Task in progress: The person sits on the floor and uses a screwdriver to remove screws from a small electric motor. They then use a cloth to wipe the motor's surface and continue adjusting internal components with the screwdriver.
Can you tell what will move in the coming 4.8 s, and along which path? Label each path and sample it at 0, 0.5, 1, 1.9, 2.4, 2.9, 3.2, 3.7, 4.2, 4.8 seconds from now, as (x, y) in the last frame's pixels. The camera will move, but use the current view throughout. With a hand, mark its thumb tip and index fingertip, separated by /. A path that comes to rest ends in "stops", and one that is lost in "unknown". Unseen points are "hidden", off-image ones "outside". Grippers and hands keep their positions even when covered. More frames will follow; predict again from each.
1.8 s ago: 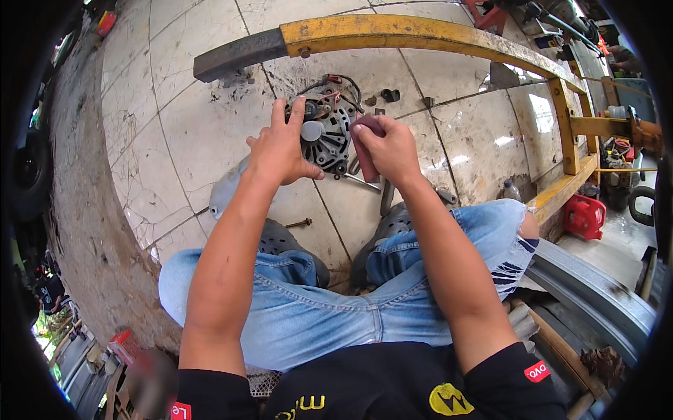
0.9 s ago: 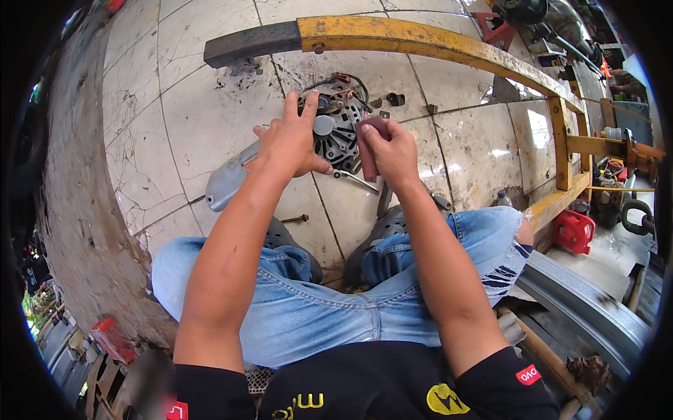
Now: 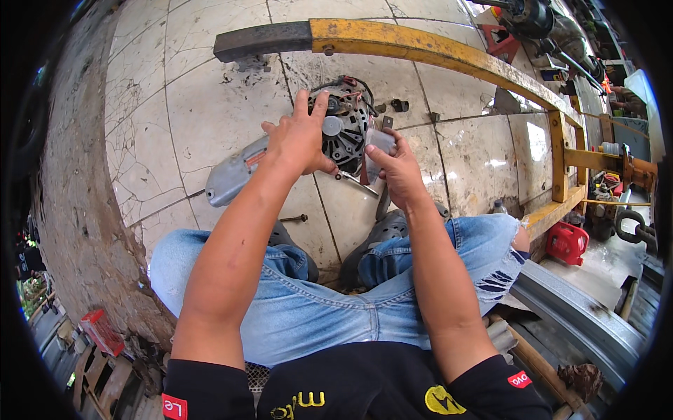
folded maroon and grey sandpaper: (379, 147) (390, 150) (375, 143) (375, 126) (374, 139) (374, 132) (375, 126) (375, 139) (373, 131) (372, 127)
right hand: (372, 144)/(379, 132) (385, 133)/(386, 135) (368, 130)/(380, 141) (365, 117)/(377, 129) (368, 126)/(376, 135) (366, 122)/(374, 130) (366, 120)/(376, 126) (367, 127)/(375, 136) (364, 120)/(374, 130) (365, 119)/(373, 127)

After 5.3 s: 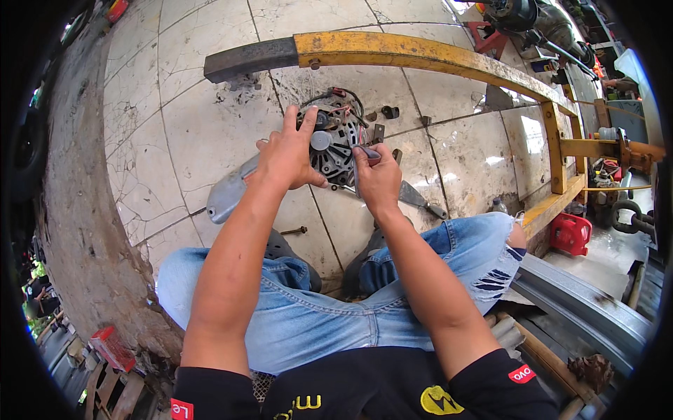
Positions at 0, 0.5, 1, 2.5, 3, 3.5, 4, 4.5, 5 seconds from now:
folded maroon and grey sandpaper: (364, 156) (364, 135) (382, 141) (378, 146) (368, 143) (368, 132) (373, 145) (372, 132) (373, 143)
left hand: (320, 183)/(312, 109) (322, 180)/(313, 106) (318, 181)/(309, 107) (327, 186)/(302, 112) (335, 182)/(301, 112) stops
right hand: (355, 147)/(364, 155) (354, 126)/(364, 133) (379, 126)/(384, 134) (372, 134)/(378, 142) (358, 137)/(368, 142) (359, 125)/(370, 133) (362, 136)/(373, 144) (364, 126)/(374, 134) (363, 134)/(374, 143)

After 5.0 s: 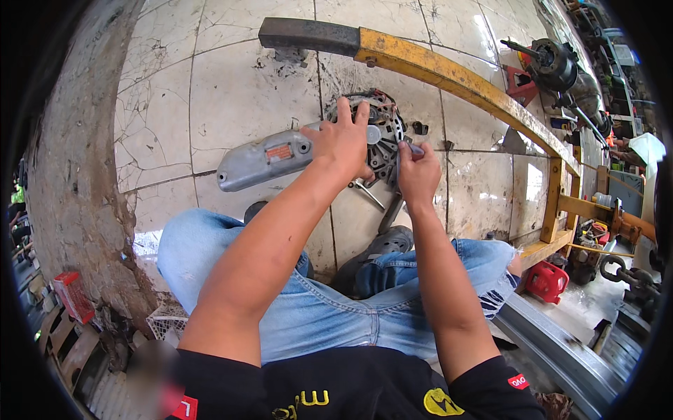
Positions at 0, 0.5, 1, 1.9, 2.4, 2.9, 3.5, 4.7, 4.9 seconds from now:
folded maroon and grey sandpaper: (408, 152) (417, 138) (412, 146) (408, 156) (408, 156) (411, 144) (410, 164) (409, 139) (409, 147)
right hand: (402, 141)/(408, 152) (417, 126)/(422, 135) (406, 136)/(412, 144) (404, 143)/(409, 152) (403, 145)/(408, 153) (409, 129)/(416, 139) (409, 144)/(412, 153) (403, 126)/(411, 136) (402, 137)/(411, 147)

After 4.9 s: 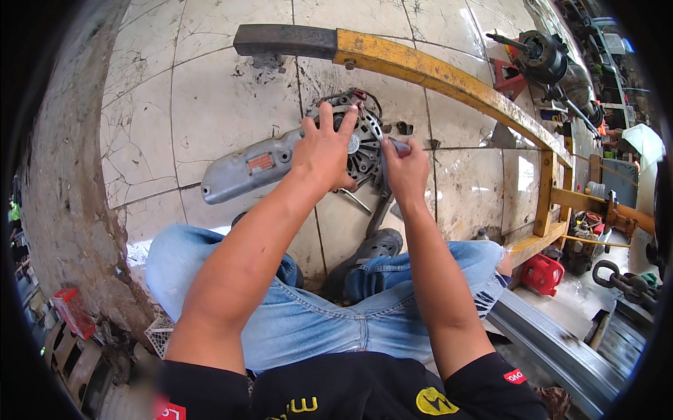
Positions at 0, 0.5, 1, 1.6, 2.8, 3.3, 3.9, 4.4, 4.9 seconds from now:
folded maroon and grey sandpaper: (392, 150) (392, 138) (394, 151) (393, 138) (392, 142) (393, 154) (401, 171) (382, 177) (374, 178)
left hand: (348, 183)/(348, 108) (350, 181)/(351, 107) (351, 183)/(350, 107) (348, 183)/(352, 109) (348, 183)/(352, 107) (346, 182)/(355, 110) (338, 185)/(351, 101) (303, 172)/(356, 110) (302, 170)/(358, 111)
right hand: (383, 140)/(394, 149) (386, 130)/(395, 141) (386, 141)/(395, 152) (386, 128)/(394, 138) (386, 131)/(395, 141) (385, 145)/(392, 154) (402, 154)/(403, 161) (381, 162)/(383, 169) (366, 185)/(377, 151)

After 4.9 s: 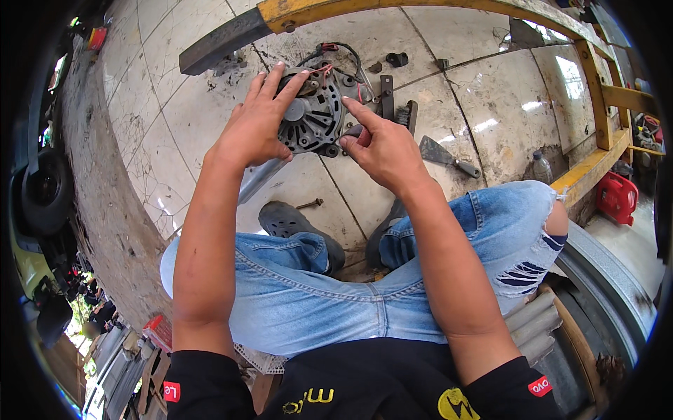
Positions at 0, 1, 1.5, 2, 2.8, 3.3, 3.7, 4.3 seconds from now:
folded maroon and grey sandpaper: (354, 134) (383, 144) (398, 150) (379, 154) (362, 155) (361, 159) (373, 149) (370, 119)
right hand: (346, 146)/(346, 104) (363, 127)/(346, 112) (396, 111)/(354, 100) (365, 137)/(353, 112) (359, 150)/(351, 116) (358, 151)/(349, 118) (371, 136)/(369, 115) (358, 102)/(372, 107)

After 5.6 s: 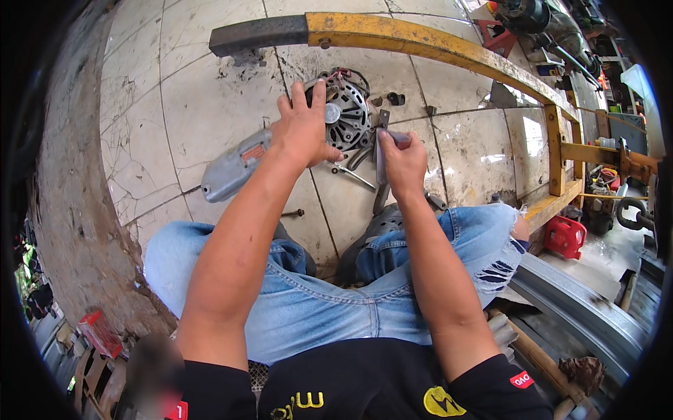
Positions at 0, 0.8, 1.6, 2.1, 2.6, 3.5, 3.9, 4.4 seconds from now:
folded maroon and grey sandpaper: (386, 146) (375, 137) (365, 121) (363, 118) (369, 124) (367, 103) (361, 104) (361, 104)
left hand: (335, 159)/(318, 82) (330, 162)/(317, 84) (317, 160)/(322, 81) (320, 157)/(325, 83) (322, 158)/(324, 83) (352, 161)/(306, 91) (353, 159)/(308, 89) unknown
right hand: (380, 134)/(387, 141) (368, 124)/(380, 131) (352, 122)/(367, 122) (351, 118)/(371, 114) (361, 122)/(379, 122) (356, 100)/(374, 104) (353, 101)/(372, 101) (351, 100)/(369, 100)

